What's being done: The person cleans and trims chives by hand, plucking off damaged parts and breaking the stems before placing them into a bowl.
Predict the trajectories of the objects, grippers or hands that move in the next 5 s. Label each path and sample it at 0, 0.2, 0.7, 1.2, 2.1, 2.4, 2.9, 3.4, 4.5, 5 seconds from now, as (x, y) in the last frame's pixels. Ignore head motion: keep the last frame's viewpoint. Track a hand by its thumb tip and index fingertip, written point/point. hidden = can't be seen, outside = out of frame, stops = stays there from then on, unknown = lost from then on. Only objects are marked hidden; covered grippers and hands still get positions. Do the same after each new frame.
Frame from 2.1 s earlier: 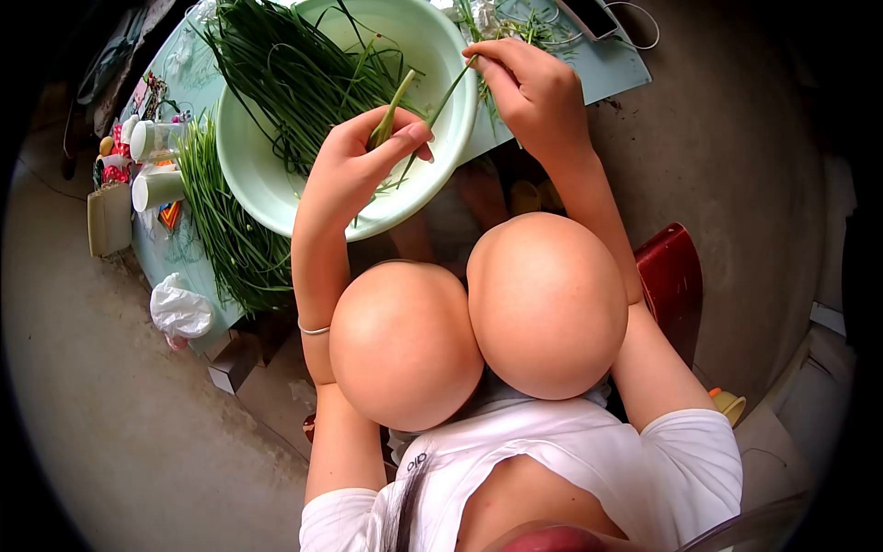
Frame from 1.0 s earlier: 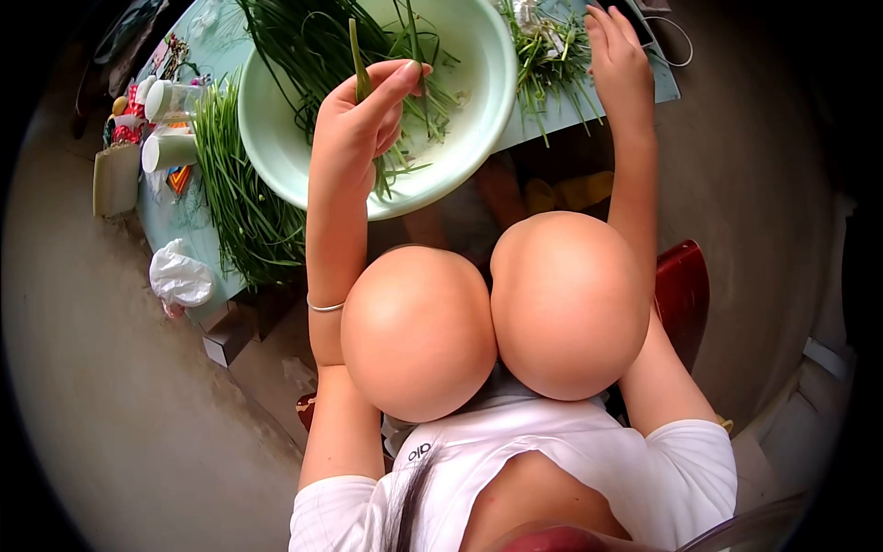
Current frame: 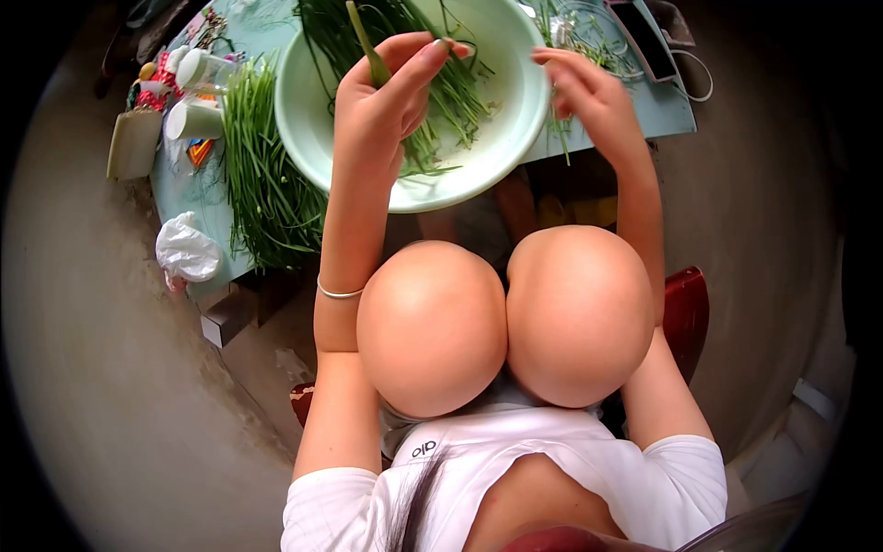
green chive stalk: (381, 75) (344, 60) (441, 94) (386, 106) (372, 43) (404, 53) (412, 54) (406, 50) (404, 61) (404, 62)
left hand: (432, 45)/(449, 40) (395, 26)/(417, 10) (159, 167)/(172, 167) (348, 55)/(404, 54) (310, 19)/outside (420, 47)/(440, 47) (415, 38)/(430, 40) (423, 45)/(433, 50) (418, 43)/(418, 55) (410, 40)/(413, 55)
right hand: (559, 77)/(559, 47) (411, 162)/(378, 108) (440, 103)/(421, 119) (378, 106)/(364, 124) (445, 56)/(426, 80) (443, 61)/(421, 72) (455, 72)/(450, 62) (469, 54)/(467, 47) (454, 76)/(449, 74) (468, 76)/(447, 75)

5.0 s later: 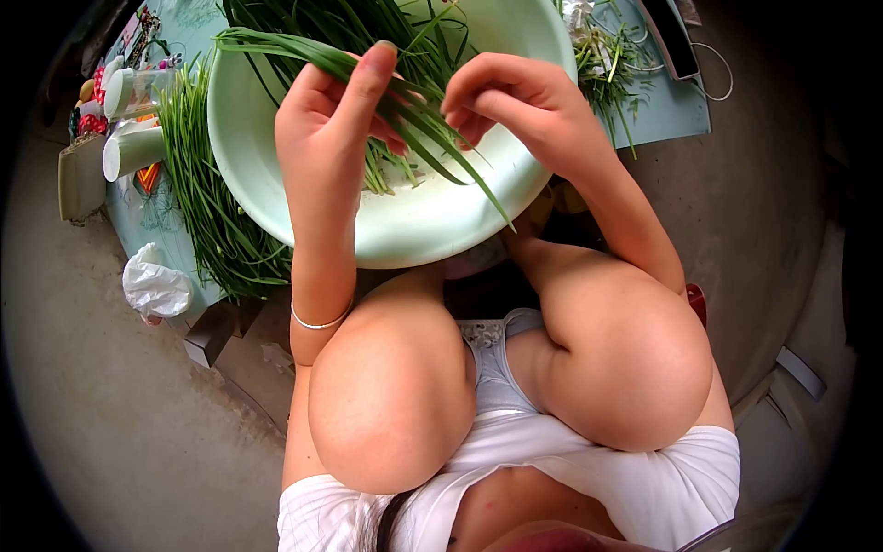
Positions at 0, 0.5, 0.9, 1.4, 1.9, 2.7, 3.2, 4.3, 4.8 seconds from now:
green chive stalk: (373, 83) (359, 89) (351, 89) (340, 108) (318, 126) (307, 132) (217, 130) hidden hidden
left hand: (380, 50)/(385, 69) (329, 42)/(351, 61) (310, 43)/(329, 63) (267, 49)/(317, 64) (247, 59)/(296, 68) (231, 70)/(279, 71) (125, 77)/(169, 69) (205, 297)/(189, 279) (317, 279)/(268, 234)
right hand: (470, 99)/(438, 96) (467, 127)/(422, 154) (468, 157)/(435, 174) (475, 173)/(437, 180) (480, 188)/(438, 200) (465, 208)/(432, 184) (514, 157)/(505, 143) (453, 130)/(435, 126) (431, 265)/(384, 183)

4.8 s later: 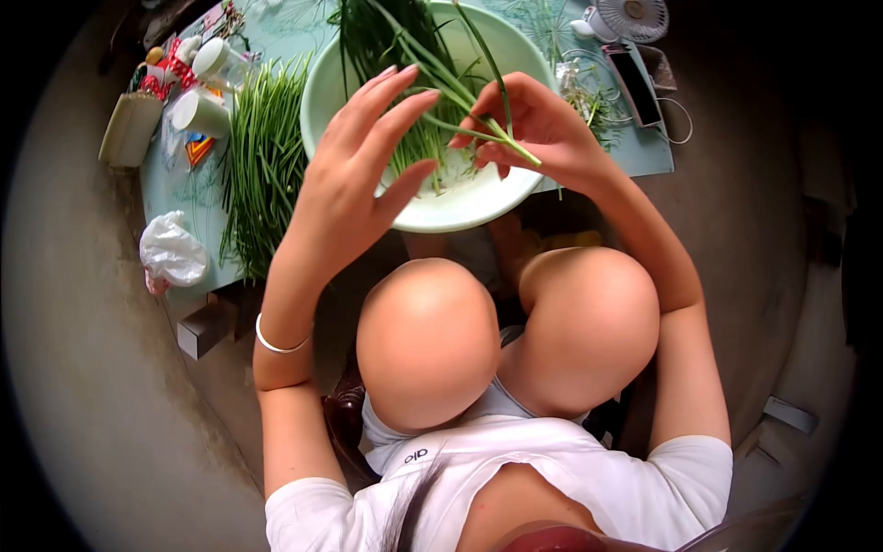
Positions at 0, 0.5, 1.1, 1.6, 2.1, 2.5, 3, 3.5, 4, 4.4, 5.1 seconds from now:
green chive stalk: (462, 99) (495, 87) (496, 109) (493, 108) (505, 110) (503, 111) (494, 124) (492, 109) (499, 116) (507, 110) (457, 113)
single thin chive leaf: hidden (555, 70) (581, 77) (634, 75) hidden hidden hidden hidden hidden hidden hidden
left hand: (417, 157)/(432, 96) (481, 95)/(484, 92) (500, 103)/(505, 126) (492, 97)/(500, 124) (508, 115)/(507, 105) (500, 107)/(508, 120) (490, 112)/(504, 133) (490, 101)/(502, 118) (510, 120)/(504, 116) (509, 117)/(527, 129) outside
right hand: (489, 147)/(474, 104) (561, 73)/(534, 64) (559, 76)/(549, 71) (618, 71)/(609, 77) (528, 94)/(519, 97) (525, 99)/(513, 101) (525, 105)/(512, 110) (597, 69)/(580, 81) (524, 105)/(516, 101) (537, 78)/(527, 76) (519, 11)/(464, 36)

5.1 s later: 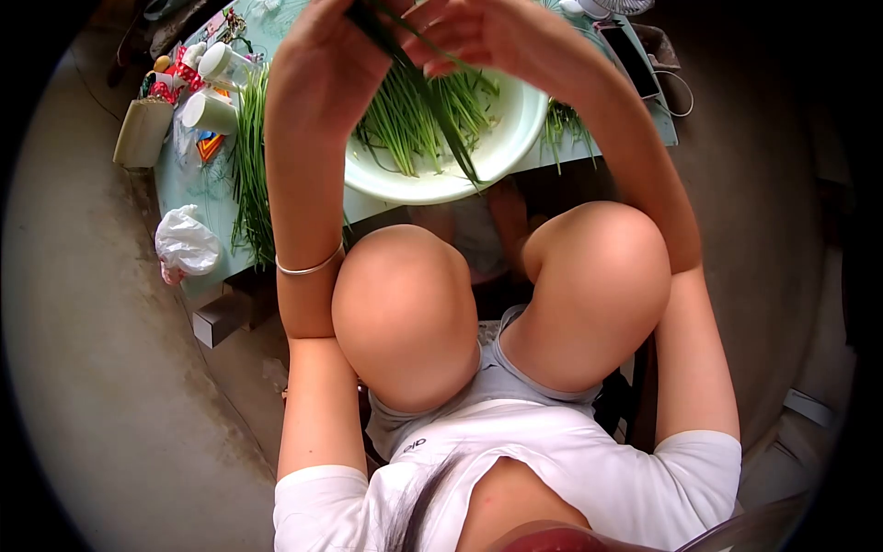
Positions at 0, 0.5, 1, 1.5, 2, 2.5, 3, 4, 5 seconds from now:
green chive stalk: (414, 76) (362, 69) (353, 79) (353, 80) (352, 84) (321, 101) (318, 101) (321, 72) (313, 94)
left hand: outside (278, 31)/(290, 1) (264, 37)/(268, 12) (267, 34)/(275, 8) (256, 38)/(267, 15) (216, 71)/(227, 39) (211, 74)/(225, 38) (226, 25)/outside (194, 67)/(205, 35)
right hand: outside/(415, 10) (465, 70)/(434, 95) (460, 123)/(447, 133) (459, 141)/(457, 143) (455, 148)/(446, 152) (460, 135)/(446, 154) (467, 149)/(452, 151) (502, 70)/(468, 61) (524, 144)/(493, 153)

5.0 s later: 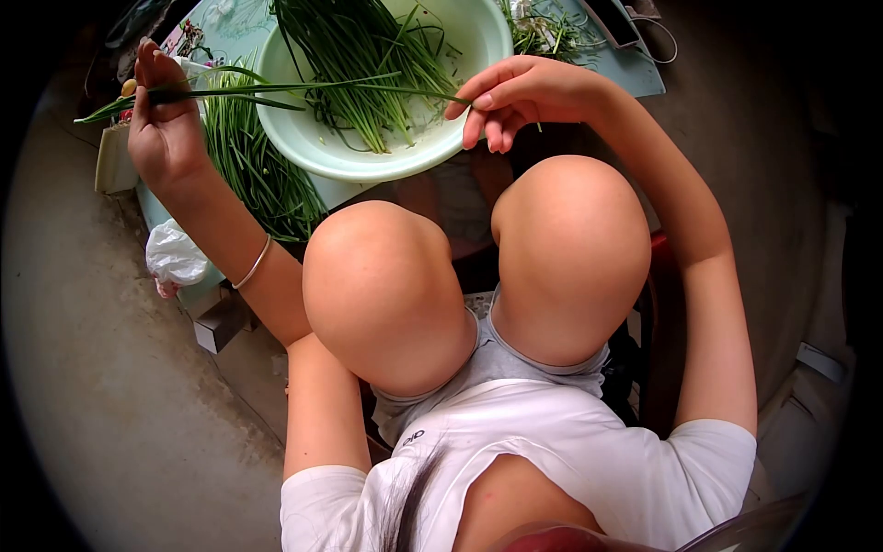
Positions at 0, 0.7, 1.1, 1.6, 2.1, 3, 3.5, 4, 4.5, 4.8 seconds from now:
green chive stalk: (248, 90) (115, 170) hidden hidden hidden hidden hidden hidden hidden hidden
green chive stalk: hidden hidden hidden hidden (383, 17) (407, 29) (431, 34) (437, 25) stops
left hand: (139, 91)/(142, 59) (81, 151)/(89, 118) (222, 135)/(197, 126) (232, 136)/(206, 115) (391, 53)/outside (405, 11)/(416, 20) (429, 23)/(437, 32) (436, 23)/(440, 29) stops
right hand: (483, 101)/(453, 116) (529, 28)/(521, 35) (417, 92)/(401, 93) (396, 114)/(391, 113) (451, 10)/outside (436, 9)/(423, 4) (454, 16)/(446, 22) (461, 20)/(455, 14) (467, 18)/(465, 9) (469, 7)/outside

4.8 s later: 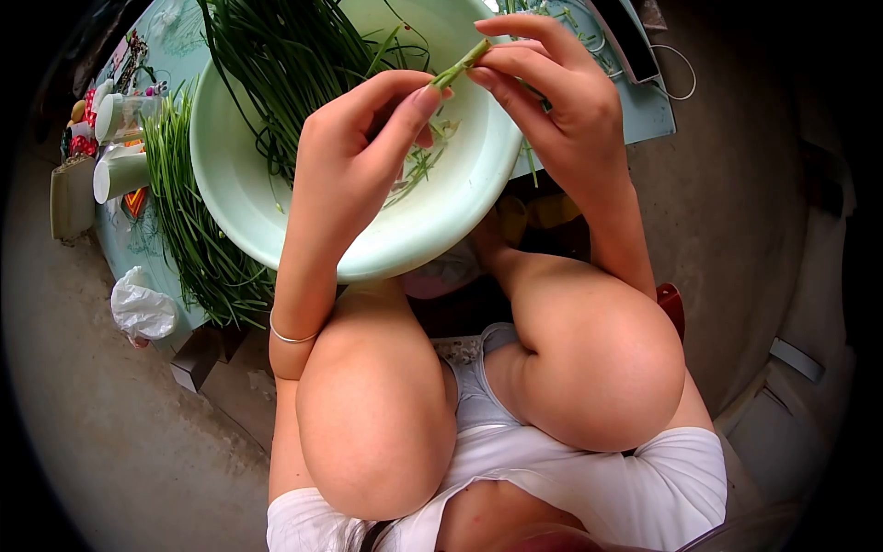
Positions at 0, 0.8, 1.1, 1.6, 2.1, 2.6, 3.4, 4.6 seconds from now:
green chive stalk: (428, 94) (442, 117) (434, 129) (407, 132) (382, 117) (394, 120) (387, 113) (398, 130)
left hand: (432, 100)/(436, 93) (447, 103)/(469, 124) (442, 114)/(470, 149) (399, 95)/(440, 144) (454, 112)/(467, 98) (448, 105)/(468, 119) (442, 102)/(458, 118) (454, 123)/(465, 132)
right hand: (484, 71)/(479, 53) (474, 91)/(460, 85) (478, 89)/(463, 91) (528, 41)/(507, 37) (538, 63)/(508, 38) (506, 72)/(470, 40) (510, 59)/(497, 32) (555, 37)/(557, 31)

